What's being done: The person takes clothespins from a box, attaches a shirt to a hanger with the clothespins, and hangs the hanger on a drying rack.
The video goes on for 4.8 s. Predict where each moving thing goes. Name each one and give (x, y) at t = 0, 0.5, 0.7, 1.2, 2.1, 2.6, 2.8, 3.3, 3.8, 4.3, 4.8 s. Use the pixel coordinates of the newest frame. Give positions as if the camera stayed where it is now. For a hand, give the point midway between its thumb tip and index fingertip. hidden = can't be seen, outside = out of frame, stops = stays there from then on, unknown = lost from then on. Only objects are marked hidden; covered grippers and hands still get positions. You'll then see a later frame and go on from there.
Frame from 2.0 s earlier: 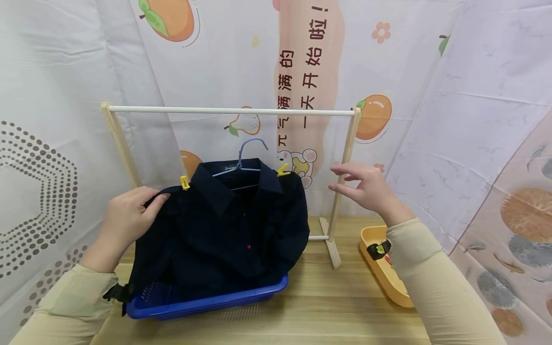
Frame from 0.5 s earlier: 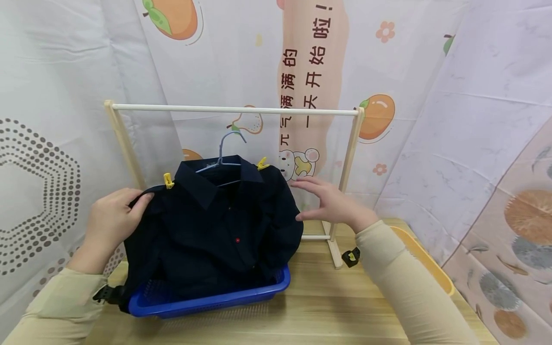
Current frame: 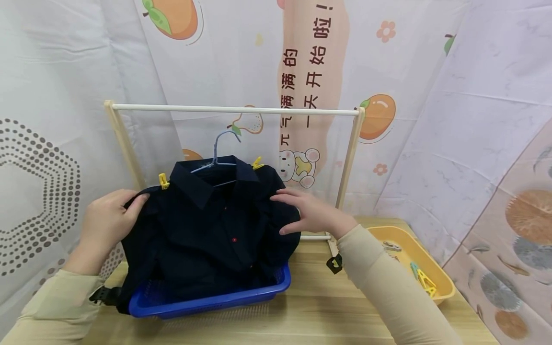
dark navy shirt clipped to a blue hanger: (211, 224) (207, 224) (205, 224) (203, 224) (201, 225) (200, 225) (200, 225) (200, 228) (201, 230) (202, 233) (204, 234)
left hand: (137, 198) (132, 198) (129, 197) (125, 195) (123, 195) (123, 196) (124, 197) (126, 199) (130, 201) (134, 202) (137, 202)
right hand: (273, 217) (255, 231) (249, 235) (236, 244) (225, 259) unknown

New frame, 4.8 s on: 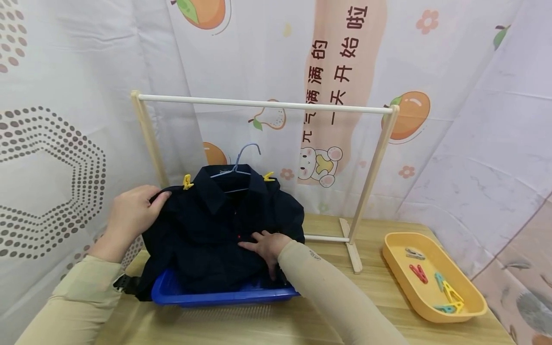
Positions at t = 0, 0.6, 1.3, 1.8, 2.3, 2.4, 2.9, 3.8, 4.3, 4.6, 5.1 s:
dark navy shirt clipped to a blue hanger: (223, 230) (223, 230) (224, 230) (223, 230) (224, 231) (224, 231) (224, 230) (225, 224) (228, 220) (229, 219) (235, 217)
left hand: (160, 195) (159, 195) (159, 194) (158, 197) (159, 198) (159, 198) (160, 196) (160, 190) (163, 187) (165, 185) (170, 184)
right hand: (251, 265) (251, 257) (250, 263) (251, 262) (252, 252) (252, 252) (252, 250) (254, 236) (258, 230) (261, 227) (272, 223)

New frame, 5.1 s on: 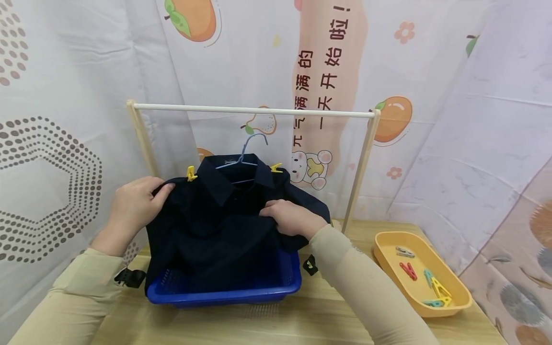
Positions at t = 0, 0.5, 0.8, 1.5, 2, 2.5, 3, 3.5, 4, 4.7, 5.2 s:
dark navy shirt clipped to a blue hanger: (228, 218) (239, 219) (246, 218) (259, 218) (268, 217) (279, 217) (292, 218) (302, 219) (303, 220) (302, 223) (303, 225)
left hand: (165, 187) (175, 186) (183, 186) (200, 186) (209, 184) (222, 183) (236, 188) (250, 188) (250, 190) stops
right hand: (264, 223) (278, 219) (288, 218) (311, 216) (325, 210) (340, 209) (360, 210) (376, 209) (376, 211) (372, 218) (370, 227)

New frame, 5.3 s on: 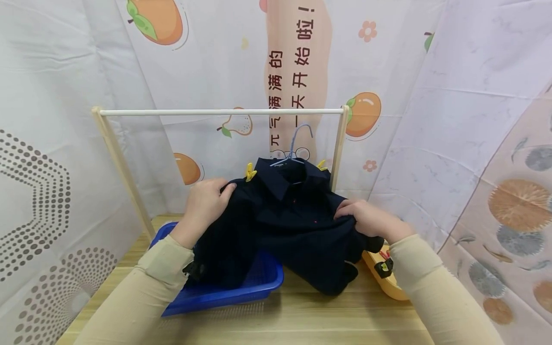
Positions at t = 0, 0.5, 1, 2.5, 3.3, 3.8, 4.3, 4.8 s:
dark navy shirt clipped to a blue hanger: (280, 222) (275, 225) (273, 226) (269, 223) (258, 220) (257, 220) stops
left hand: (225, 193) (221, 193) (220, 193) (210, 187) (193, 183) stops
right hand: (343, 221) (334, 233) (331, 243) (342, 223) (338, 211) (313, 210) (274, 216) (242, 221)

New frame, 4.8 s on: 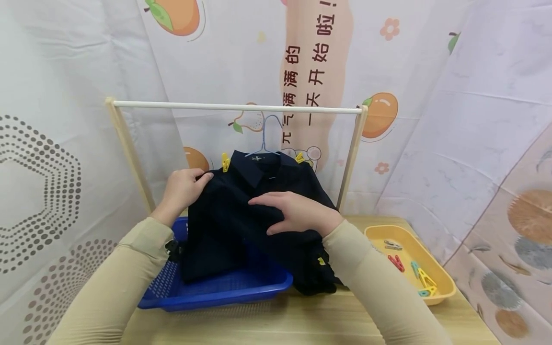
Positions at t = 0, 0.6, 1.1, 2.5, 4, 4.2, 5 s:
left hand: (203, 180) (203, 180) (203, 181) (205, 185) (203, 197) stops
right hand: (256, 220) (241, 222) (229, 231) (218, 245) (225, 267) (226, 267) (230, 267)

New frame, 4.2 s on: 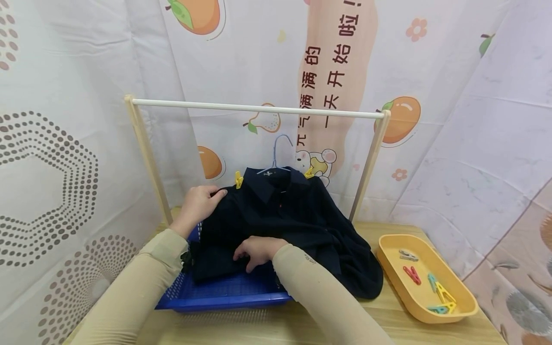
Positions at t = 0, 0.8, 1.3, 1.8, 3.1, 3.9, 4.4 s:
dark navy shirt clipped to a blue hanger: (279, 230) (279, 231) (280, 231) (280, 229) (281, 229) (289, 228) (299, 227)
left hand: (218, 198) (218, 198) (217, 198) (216, 197) (217, 193) (224, 190) (234, 191)
right hand: (237, 270) (241, 270) (241, 268) (239, 263) (259, 240) (291, 223) (317, 217)

